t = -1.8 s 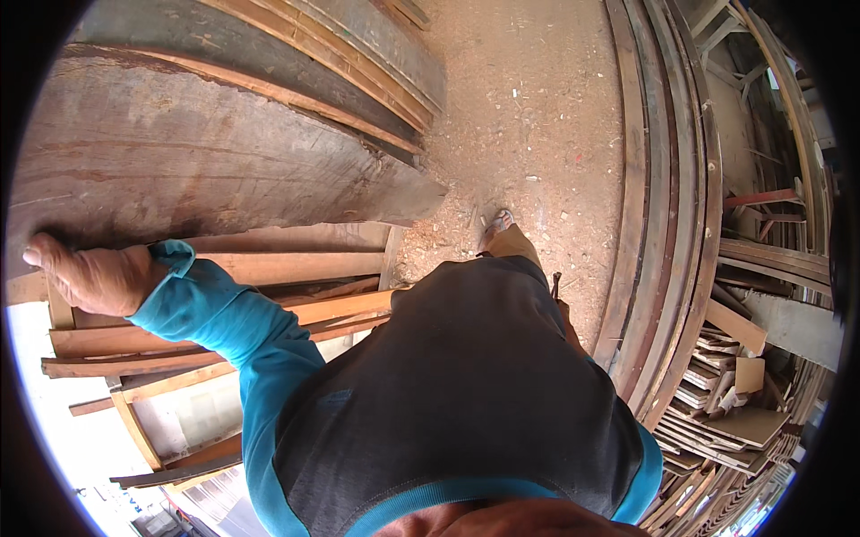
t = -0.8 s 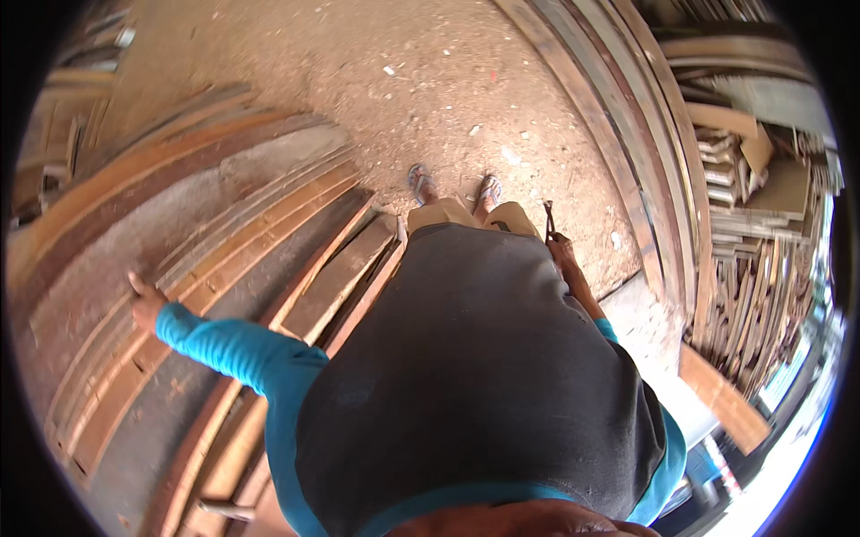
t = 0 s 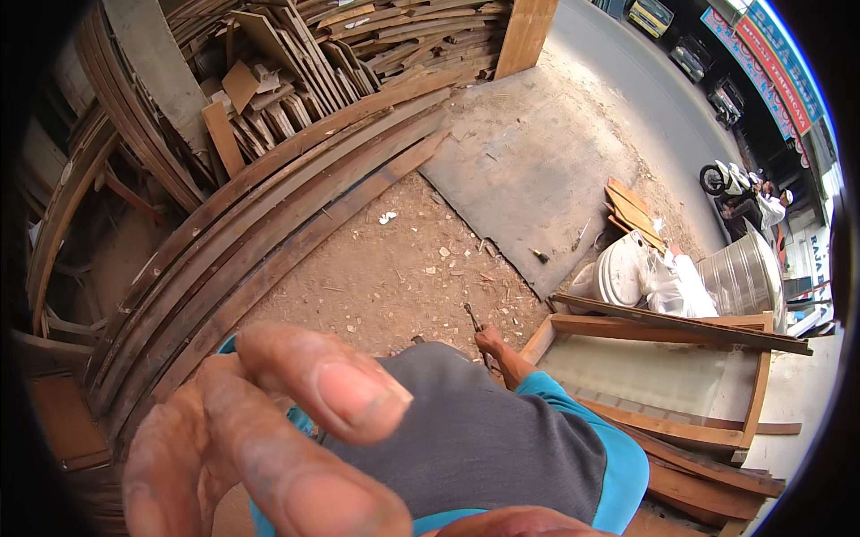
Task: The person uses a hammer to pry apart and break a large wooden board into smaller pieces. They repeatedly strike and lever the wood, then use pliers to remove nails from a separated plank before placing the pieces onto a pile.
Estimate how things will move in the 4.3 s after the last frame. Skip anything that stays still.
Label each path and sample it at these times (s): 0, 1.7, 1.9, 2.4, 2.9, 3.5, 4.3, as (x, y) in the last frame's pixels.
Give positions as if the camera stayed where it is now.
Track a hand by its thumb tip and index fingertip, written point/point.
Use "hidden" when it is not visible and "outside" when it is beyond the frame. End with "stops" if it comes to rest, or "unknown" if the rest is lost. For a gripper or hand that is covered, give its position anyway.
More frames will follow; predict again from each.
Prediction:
metal pincer pliers: (478, 332) (564, 245) (565, 256) (571, 237) (553, 226) (553, 93) (484, 22)
left hand: outside/(235, 515) (635, 44)/(644, 34) (579, 104)/(578, 100) (472, 146)/(459, 146) (524, 126)/(515, 129) (546, 96)/(538, 106) (489, 21)/(487, 25)
right hand: (472, 336)/(472, 336) (563, 244)/(561, 251) (562, 252)/(559, 259) (569, 232)/(567, 241) (550, 227)/(547, 232) (555, 100)/(554, 101) (526, 41)/(524, 45)

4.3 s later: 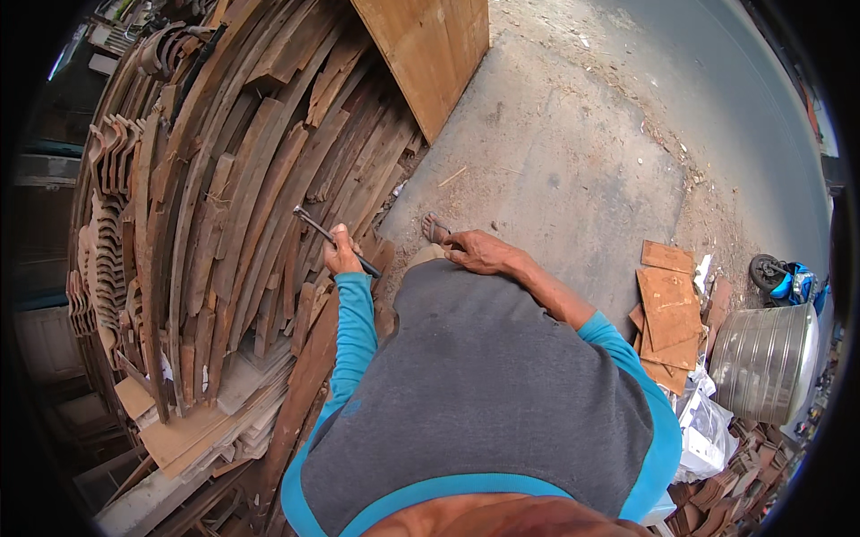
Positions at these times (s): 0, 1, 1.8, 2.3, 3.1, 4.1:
metal pincer pliers: (329, 238) (436, 131) (272, 163) (193, 180) (282, 137) hidden
claw hammer with black handle: (200, 63) (200, 63) (190, 94) (178, 81) outside outside
left hand: (338, 226)/(342, 230) (440, 148)/(432, 134) (289, 166)/(271, 173) (208, 176)/(193, 187) (283, 157)/(272, 144) outside
right hand: (450, 257)/(451, 247) (446, 130)/(439, 119) (199, 62)/(189, 61) (187, 60)/(194, 50) outside outside

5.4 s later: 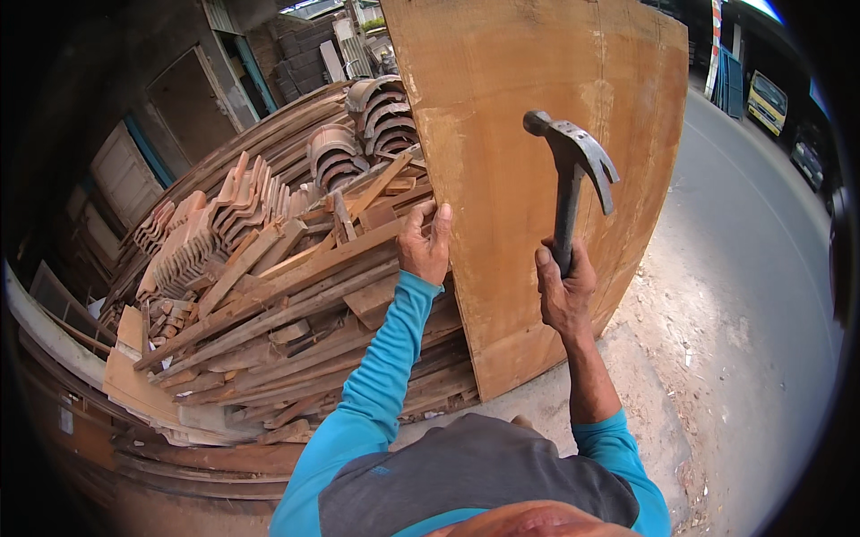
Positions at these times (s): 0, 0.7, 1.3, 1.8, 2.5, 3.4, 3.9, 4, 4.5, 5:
claw hammer with black handle: (567, 201) (578, 81) (490, 70) (509, 69) (656, 126) (497, 84) (466, 69) (509, 94) (585, 101) (575, 73)
large orange-brown plywood board: (544, 181) (539, 158) (545, 153) (538, 148) (531, 142) (532, 145) (526, 141) (533, 150) (532, 156) (550, 161)
left hand: (447, 208)/(443, 206) (407, 40)/(417, 54) (404, 38)/(416, 51) (405, 43)/(417, 56) (406, 41)/(417, 50) (400, 18)/(415, 9) (396, 17)/(411, 4) (402, 17)/(414, 6) outside outside
right hand: (542, 249)/(545, 250) (515, 136)/(507, 143) (491, 113)/(493, 135) (513, 104)/(517, 133) (604, 147)/(571, 128) (475, 127)/(466, 146) (453, 116)/(452, 138) (466, 129)/(461, 150) (559, 135)/(550, 155) (565, 104)/(565, 119)

